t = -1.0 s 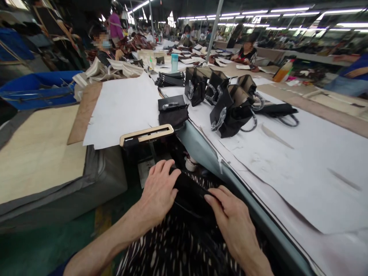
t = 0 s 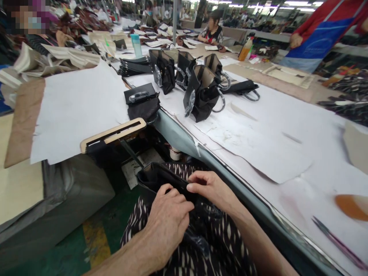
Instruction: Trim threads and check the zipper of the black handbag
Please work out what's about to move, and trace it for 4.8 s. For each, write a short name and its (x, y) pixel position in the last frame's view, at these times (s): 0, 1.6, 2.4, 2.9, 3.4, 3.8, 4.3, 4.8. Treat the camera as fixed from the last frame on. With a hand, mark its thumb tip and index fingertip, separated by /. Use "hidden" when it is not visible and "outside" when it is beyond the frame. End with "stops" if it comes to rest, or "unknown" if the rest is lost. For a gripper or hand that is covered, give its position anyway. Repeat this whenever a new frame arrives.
black handbag: (175, 201) (178, 190) (178, 192) (177, 193) (179, 199) (165, 193) (147, 198) (158, 211)
purple-handled thread snips: (339, 242) (216, 209) (214, 203) (265, 212) (310, 221) stops
left hand: (189, 209)/(194, 215) (187, 197)/(196, 201) (189, 200)/(195, 205) (182, 212)/(183, 215) (179, 217)/(177, 221) (167, 217)/(161, 223) (128, 199)/(107, 211) (133, 230)/(131, 230)
right hand: (189, 186)/(190, 189) (217, 214)/(206, 227) (212, 206)/(205, 215) unknown

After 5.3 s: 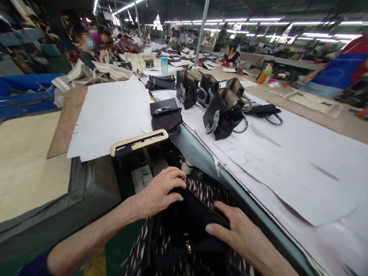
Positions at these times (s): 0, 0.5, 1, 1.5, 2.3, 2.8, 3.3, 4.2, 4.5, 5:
black handbag: (190, 230) (192, 229) (192, 225) (197, 225) (198, 225) (203, 227) (200, 227) (199, 228) stops
left hand: (181, 197)/(186, 191) (186, 190)/(177, 191) (188, 189)/(182, 189) (191, 188)/(183, 190) (190, 190)/(185, 192) (195, 192)/(190, 194) (195, 191)/(190, 192) (192, 188)/(190, 189) (194, 189)/(196, 187) (195, 190)/(199, 187)
right hand: (209, 225)/(209, 213) (211, 215)/(213, 216) (214, 206)/(211, 201) (217, 205)/(214, 216) (219, 203)/(224, 221) (224, 201)/(231, 220) (223, 201)/(232, 219) (221, 202)/(229, 219) (219, 208)/(213, 209) (212, 204)/(214, 214)

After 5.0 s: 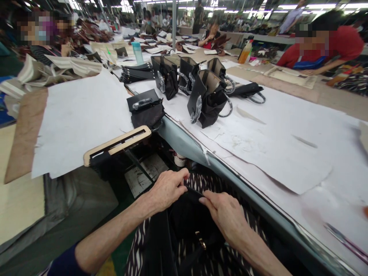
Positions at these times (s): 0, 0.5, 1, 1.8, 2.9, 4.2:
black handbag: (191, 228) (190, 232) (175, 238) (179, 235) (186, 233) (198, 235)
left hand: (184, 187)/(188, 183) (184, 210)/(180, 167) (158, 212)/(161, 173) (166, 199)/(181, 188) (177, 186)/(175, 190) (183, 185)/(187, 189)
right hand: (204, 197)/(206, 206) (192, 195)/(192, 200) (190, 196)/(189, 203) (194, 196)/(190, 196) (193, 194)/(198, 201) (193, 186)/(190, 187)

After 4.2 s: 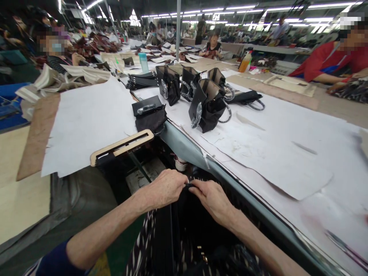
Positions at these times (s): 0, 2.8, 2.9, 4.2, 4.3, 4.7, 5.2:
black handbag: (195, 234) (195, 231) (193, 230) (187, 227) (182, 218) (166, 196) (173, 227)
left hand: (183, 185)/(186, 190) (185, 183)/(181, 188) (184, 184)/(180, 188) (168, 196)/(164, 173) (164, 201)/(154, 168) (149, 178)/(155, 165) (155, 201)/(163, 191)

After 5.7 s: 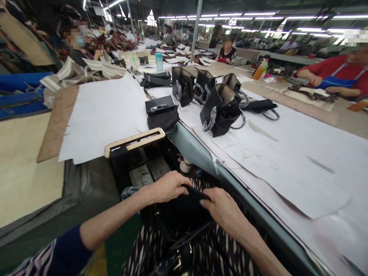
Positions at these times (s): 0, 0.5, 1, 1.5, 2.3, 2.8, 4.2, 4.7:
black handbag: (179, 226) (180, 227) (181, 227) (180, 224) (178, 224) (177, 224) (178, 218) (178, 219)
left hand: (188, 193)/(195, 193) (189, 191)/(192, 194) (189, 197)/(191, 193) (191, 193)/(194, 192) (193, 195)/(193, 198) (187, 194)/(191, 196) (170, 188)/(171, 191) (170, 190)/(173, 192)
right hand: (205, 202)/(204, 207) (205, 202)/(205, 207) (204, 201)/(200, 202) (204, 201)/(200, 202) (199, 196)/(197, 200) (194, 195)/(191, 198) (193, 192)/(193, 199) (190, 192)/(198, 198)

